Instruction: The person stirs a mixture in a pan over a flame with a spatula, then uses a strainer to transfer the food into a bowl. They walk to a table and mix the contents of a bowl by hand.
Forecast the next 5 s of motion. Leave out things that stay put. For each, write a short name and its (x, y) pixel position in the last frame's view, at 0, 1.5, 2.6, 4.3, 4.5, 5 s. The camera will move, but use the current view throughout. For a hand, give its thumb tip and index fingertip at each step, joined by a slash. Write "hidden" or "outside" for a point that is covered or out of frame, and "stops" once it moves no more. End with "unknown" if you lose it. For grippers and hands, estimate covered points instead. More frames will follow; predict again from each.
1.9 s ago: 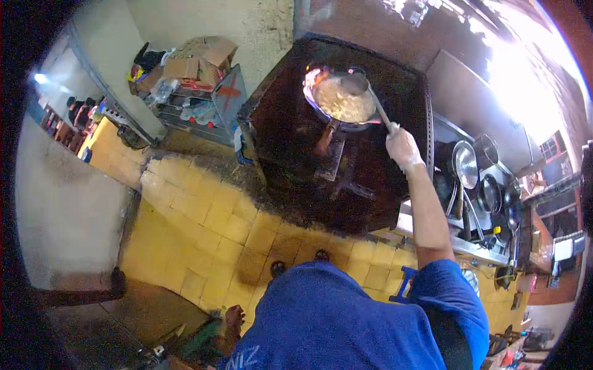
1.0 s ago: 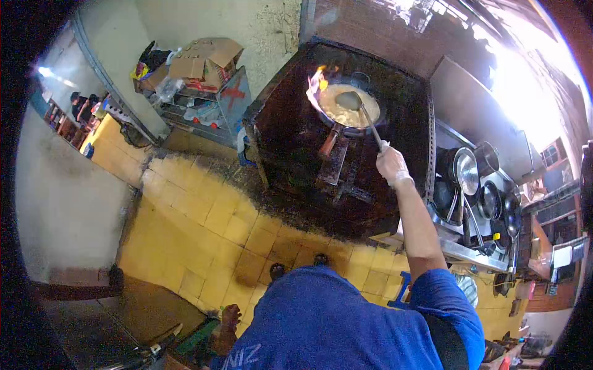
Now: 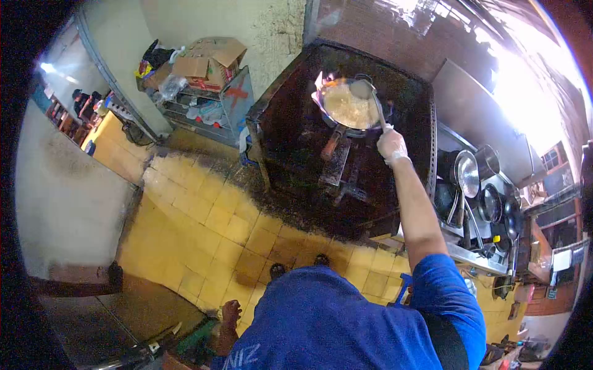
long metal spatula: (376, 100) (363, 107) (354, 121) (415, 137) (419, 146) (428, 150)
left hand: (236, 300)/(238, 300) (226, 302)/(227, 302) (216, 294)/(218, 294) (271, 311)/(270, 314) (269, 310)/(269, 313) (266, 278)/(269, 280)
right hand: (384, 135)/(386, 132) (374, 132)/(376, 130) (372, 153)/(375, 149) (402, 168)/(399, 156) (403, 171)/(399, 163) (411, 174)/(409, 173)

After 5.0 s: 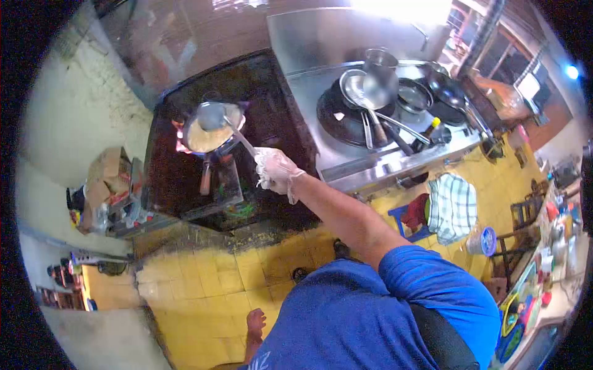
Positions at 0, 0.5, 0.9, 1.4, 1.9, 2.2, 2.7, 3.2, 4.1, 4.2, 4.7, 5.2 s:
long metal spatula: (233, 130) (351, 120) (348, 138) (382, 141) (382, 141) (382, 141) (382, 141) (382, 141) hidden hidden hidden hidden
perforated skimmer with wooden handle: (364, 92) (364, 92) (364, 92) (367, 93) (381, 82) (366, 96) hidden hidden hidden hidden hidden hidden
mesh strainer with metal handle: (367, 129) (367, 129) (367, 129) (365, 126) (347, 62) (351, 65) (372, 92) stops
left hand: (256, 309)/(260, 308) (293, 296)/(297, 297) (326, 241)/(325, 244) (365, 137)/(359, 138) (358, 120)/(358, 124) (363, 124)/(365, 127) (373, 130)/(373, 134) (388, 183)/(386, 188) (384, 256)/(383, 250) (390, 262)/(388, 257) (455, 251)/(450, 251) (454, 248)/(449, 245)
right hand: (258, 154)/(256, 155) (361, 161)/(353, 158) (363, 180)/(357, 177) (377, 128)/(384, 124) (397, 118)/(401, 114) (379, 126)/(383, 123) (406, 164)/(402, 160) (416, 288)/(416, 291) (432, 342)/(427, 343) (412, 351)/(409, 353) (391, 352)/(389, 353) (417, 344)/(412, 346)

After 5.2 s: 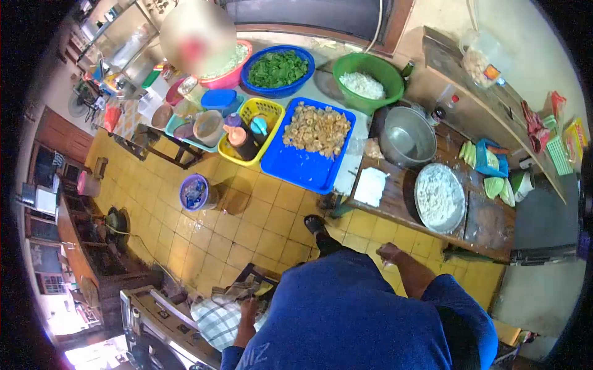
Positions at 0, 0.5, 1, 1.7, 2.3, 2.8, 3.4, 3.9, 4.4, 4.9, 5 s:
left hand: (258, 295)/(260, 299) (246, 263)/(249, 263) (259, 300)/(257, 298) (170, 287)/(173, 285) (177, 294)/(180, 293) (141, 275)/(146, 275) (114, 263)/(116, 263) (107, 240)/(107, 242) (93, 186)/(94, 188) (107, 182)/(108, 181) (113, 192)/(114, 192)
right hand: (378, 253)/(382, 253) (367, 229)/(372, 230) (343, 218)/(348, 218) (211, 203)/(215, 202) (162, 187)/(164, 186) (149, 189)/(150, 186) (120, 191)/(124, 190) (112, 167)/(113, 168) (118, 216)/(118, 219) (119, 261)/(120, 262) (123, 265)/(125, 266)

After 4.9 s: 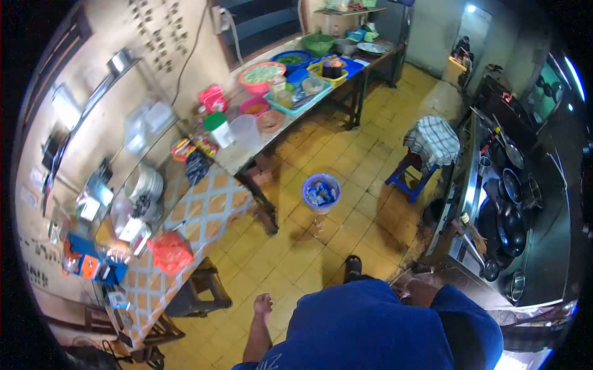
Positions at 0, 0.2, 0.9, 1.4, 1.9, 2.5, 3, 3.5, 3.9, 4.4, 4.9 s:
long metal spatula: hidden hidden hidden (485, 118) (485, 118) (485, 118) (485, 118) (485, 118) (489, 118) (503, 92) (508, 93)
left hand: (267, 295)/(267, 294) (291, 285)/(290, 284) (310, 218)/(308, 220) (344, 127)/(344, 128) (355, 114)/(353, 116) (393, 73)/(393, 74) (404, 79)/(404, 79) (420, 76)/(419, 77) (426, 78)/(426, 78) (431, 75)/(430, 76) (432, 75)/(430, 76)
right hand: (398, 287)/(399, 285) (406, 266)/(407, 265) (417, 191)/(417, 195) (424, 153)/(426, 156) (421, 100)/(422, 104) (428, 120)/(426, 122) (426, 113)/(425, 116) (473, 114)/(473, 118) (477, 115)/(474, 115) (488, 88)/(489, 90) (500, 90)/(501, 92)

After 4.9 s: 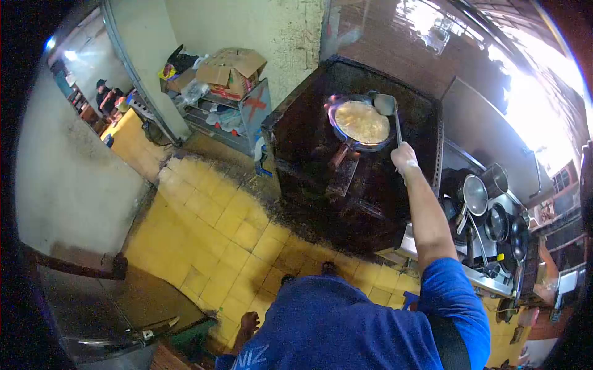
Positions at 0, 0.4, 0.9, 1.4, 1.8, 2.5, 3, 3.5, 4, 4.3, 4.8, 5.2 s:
long metal spatula: (397, 118) (382, 128) (386, 134) (388, 131) (383, 132) (375, 134) (382, 119) (376, 125) (380, 127) (386, 118) (380, 123) (381, 131)
left hand: (257, 311)/(257, 313) (258, 313)/(260, 317) (252, 301)/(251, 301) (254, 304)/(253, 304) stops
right hand: (398, 149)/(399, 150) (383, 140)/(382, 146) (397, 157)/(400, 162) (408, 171)/(411, 172) (400, 167)/(403, 167) (394, 168)/(396, 168) (393, 152)/(395, 151) (390, 157)/(392, 154) (400, 163)/(404, 160) (406, 149)/(406, 147) (400, 154)/(402, 151) (398, 166)/(400, 163)

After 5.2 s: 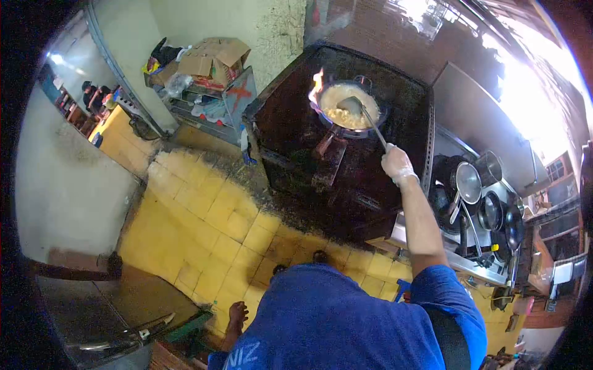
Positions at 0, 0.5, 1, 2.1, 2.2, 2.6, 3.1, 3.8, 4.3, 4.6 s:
long metal spatula: (368, 117) (367, 112) (372, 115) (370, 120) (371, 117) (369, 119) (448, 172) (408, 214) stops
left hand: (244, 302)/(245, 300) (245, 302)/(245, 303) (256, 291)/(255, 290) (220, 277)/(222, 277) (223, 280)/(223, 277) (230, 267)/(228, 263) (255, 282)/(254, 283) (266, 279)/(265, 278) (263, 270)/(262, 266) (263, 268)/(262, 270)
right hand: (386, 153)/(389, 150) (385, 144)/(387, 139) (400, 156)/(401, 151) (364, 158)/(367, 155) (361, 160)/(363, 157) (364, 162)/(363, 159) (442, 226)/(441, 219) (405, 261)/(402, 265) (356, 337)/(353, 339) (341, 349)/(336, 350)

